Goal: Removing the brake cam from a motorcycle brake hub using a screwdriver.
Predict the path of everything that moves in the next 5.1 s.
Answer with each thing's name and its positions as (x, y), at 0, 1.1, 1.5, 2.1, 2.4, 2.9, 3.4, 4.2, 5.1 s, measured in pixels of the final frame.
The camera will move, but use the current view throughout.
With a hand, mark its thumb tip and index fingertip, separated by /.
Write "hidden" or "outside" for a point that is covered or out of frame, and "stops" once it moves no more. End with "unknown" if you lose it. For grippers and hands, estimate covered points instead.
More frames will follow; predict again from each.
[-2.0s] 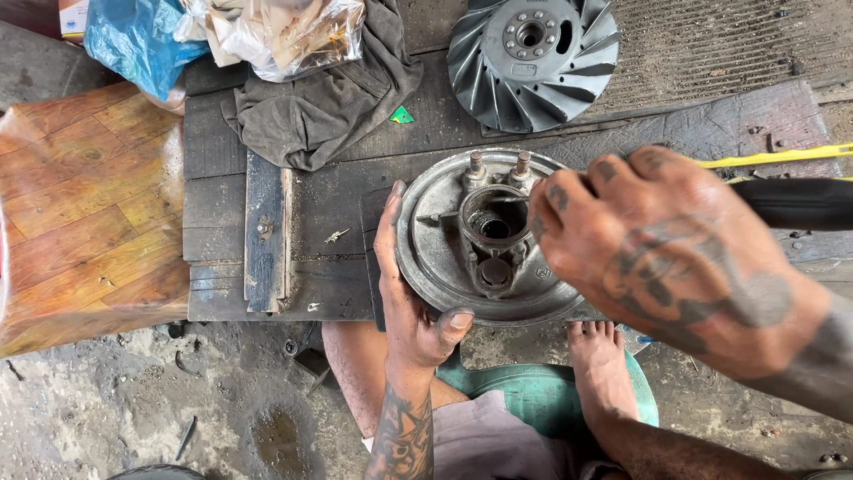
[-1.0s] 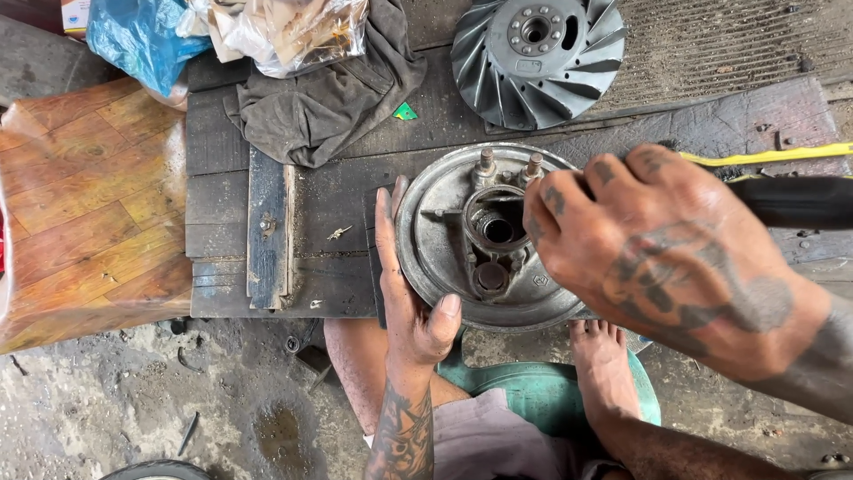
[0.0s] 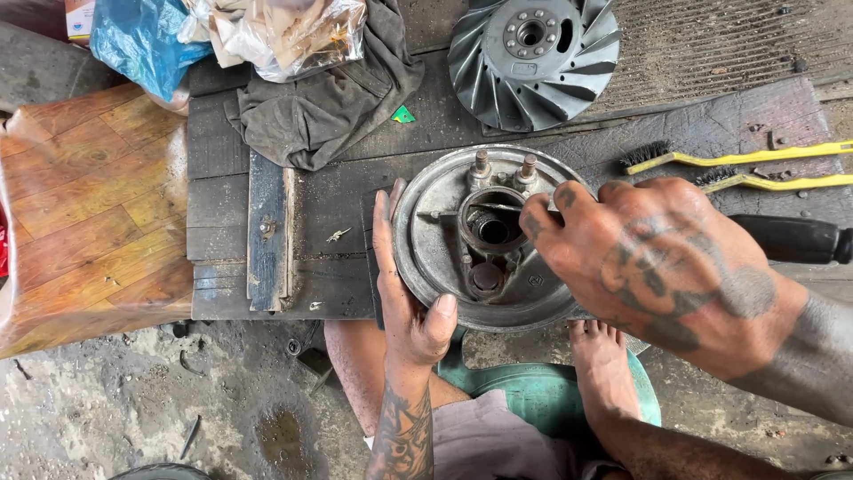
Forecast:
black-handled screwdriver: (669, 227) (650, 243) (648, 248) (643, 223) (649, 237) (650, 252) (645, 229) (651, 242) (643, 242)
left hand: (449, 293)/(378, 199) (452, 294)/(386, 198) (450, 290)/(386, 195) (451, 296)/(390, 200) (450, 295)/(391, 198) (449, 294)/(395, 194) (449, 295)/(397, 197) (409, 268)/(375, 201) (443, 295)/(383, 201)
right hand: (577, 246)/(533, 211) (582, 247)/(544, 223) (583, 256)/(554, 231) (587, 245)/(528, 220) (589, 251)/(541, 220) (593, 251)/(562, 229) (582, 239)/(533, 215) (586, 246)/(570, 235) (584, 252)/(542, 224)

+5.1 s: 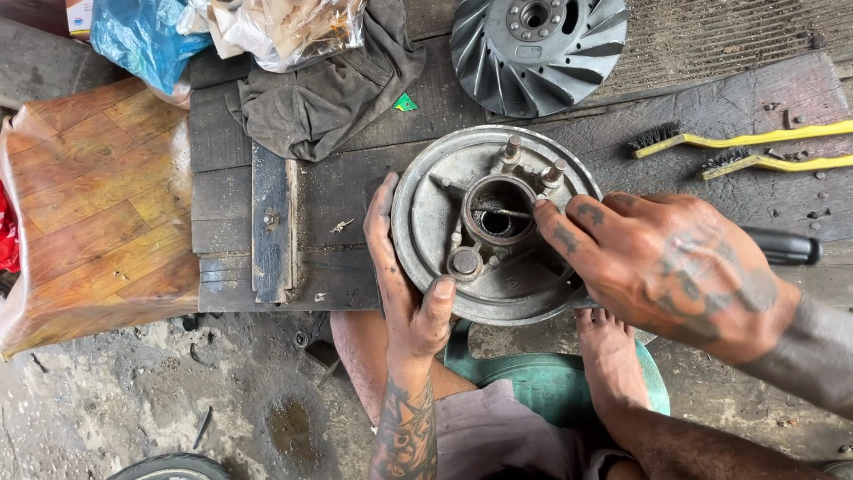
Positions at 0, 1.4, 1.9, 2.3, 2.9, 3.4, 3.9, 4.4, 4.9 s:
round metal brake hub plate: (496, 225) (489, 224) (488, 220) (484, 221) (487, 216) stops
black-handled screwdriver: (650, 229) (638, 199) (665, 226) (649, 213) (635, 183) (662, 200) (660, 197) (642, 183) (639, 178)
left hand: (445, 286)/(383, 192) (456, 279)/(382, 192) (449, 270)/(382, 186) (440, 271)/(381, 187) (448, 271)/(379, 190) (445, 261)/(380, 188) (443, 265)/(379, 182) (451, 266)/(377, 183) (449, 268)/(378, 183)
right hand: (590, 241)/(546, 212) (590, 217)/(537, 191) (599, 230)/(571, 206) (575, 224)/(544, 191) (580, 214)/(529, 184) (582, 223)/(549, 178) (581, 203)/(553, 190) (583, 199)/(533, 177) (589, 201)/(532, 178)

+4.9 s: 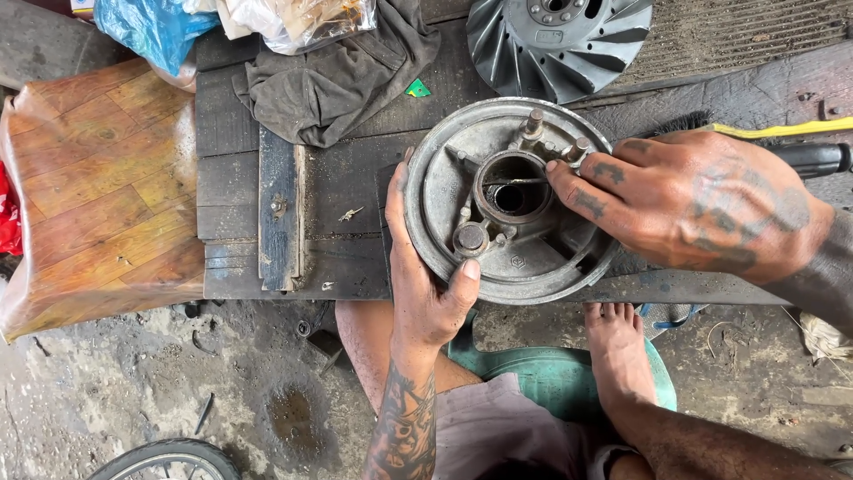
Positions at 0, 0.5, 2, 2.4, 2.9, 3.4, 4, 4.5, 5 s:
round metal brake hub plate: (510, 200) (512, 198) (518, 185) stops
black-handled screwdriver: (673, 169) (683, 210) (646, 236) (660, 208) (645, 227) (684, 207) (661, 224) (664, 230) (708, 224)
left hand: (473, 259)/(398, 168) (450, 252)/(390, 175) (507, 259)/(394, 169) (511, 261)/(397, 168) (506, 259)/(400, 164) (470, 243)/(392, 166) (465, 243)/(397, 165) stops
right hand: (616, 192)/(557, 167) (612, 214)/(564, 190) (581, 214)/(560, 198) (590, 222)/(545, 200) (580, 224)/(546, 200) (603, 222)/(547, 206) (602, 231)/(537, 210) (581, 235)/(549, 204) (602, 214)/(574, 192)

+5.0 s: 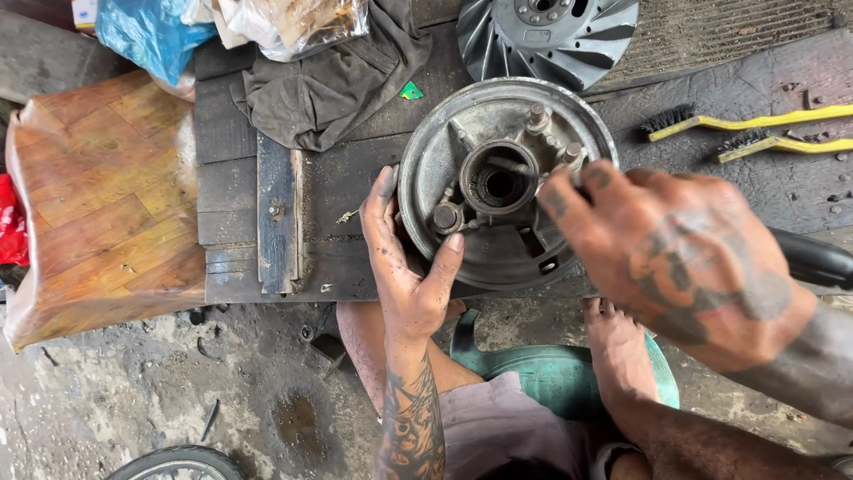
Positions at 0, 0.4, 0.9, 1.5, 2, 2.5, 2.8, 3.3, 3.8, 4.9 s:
round metal brake hub plate: (507, 184) (507, 179) (504, 181) (488, 100) (481, 182) (415, 197) (456, 220) (431, 177) (511, 203) (502, 176)
black-handled screwdriver: (693, 216) (683, 202) (694, 198) outside outside outside outside (823, 183) (764, 253) outside
left hand: (454, 236)/(386, 174) (463, 243)/(390, 181) (455, 229)/(384, 166) (490, 197)/(511, 148) (464, 259)/(491, 248) (416, 279)/(435, 277) (449, 272)/(471, 272) (388, 223)/(324, 160) (486, 262)/(421, 191) (482, 236)/(433, 178)
right hand: (589, 209)/(562, 188) (586, 188)/(562, 179) (600, 194)/(579, 174) outside outside outside outside (751, 186)/(689, 157) (642, 276)/(611, 231) outside/(818, 77)

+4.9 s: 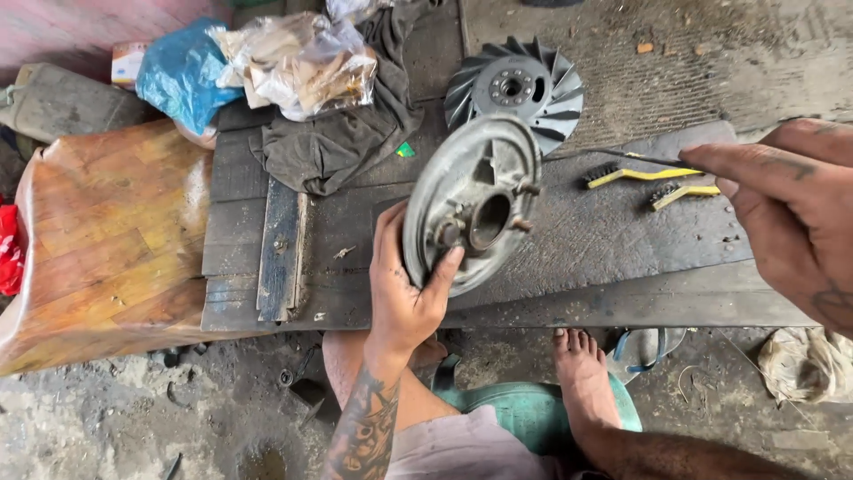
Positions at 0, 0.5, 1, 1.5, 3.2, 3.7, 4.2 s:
round metal brake hub plate: (473, 207) (434, 245) (443, 223) (416, 203) (447, 205) stops
black-handled screwdriver: (746, 173) (810, 133) (828, 143) (609, 239) (593, 235) (592, 240) (586, 236)
left hand: (458, 252)/(421, 207) (450, 315)/(487, 278) (409, 274)/(405, 220) (399, 248)/(365, 208) (437, 266)/(408, 228) stops
right hand: (720, 174)/(682, 146) (809, 141)/(766, 112) (806, 164)/(770, 132) (582, 243)/(550, 224) (557, 214)/(546, 219) (531, 249)/(521, 240) (520, 239)/(507, 218)

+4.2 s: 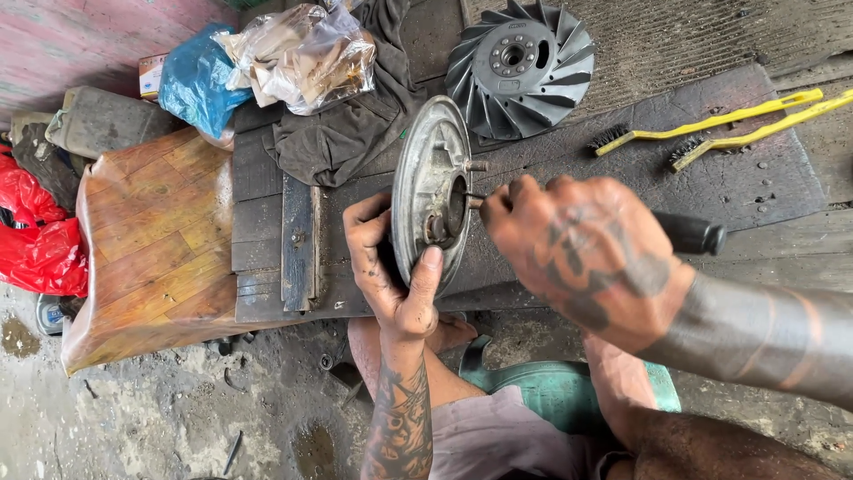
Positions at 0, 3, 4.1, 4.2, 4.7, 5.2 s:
round metal brake hub plate: (433, 195) (436, 184) (475, 159) (471, 160) (480, 140) (490, 131)
black-handled screwdriver: (590, 215) (593, 173) (613, 188) (632, 188) (652, 176) (650, 168)
left hand: (430, 257)/(401, 220) (417, 254)/(401, 199) (483, 102)/(470, 105) (484, 93)/(459, 78) (521, 25)/(481, 39) (548, 6)/(524, 38)
right hand: (519, 222)/(506, 201) (521, 188)/(510, 182) (561, 196)/(513, 160) (573, 189)/(524, 153) (578, 171)/(569, 182) (577, 150)/(564, 122)

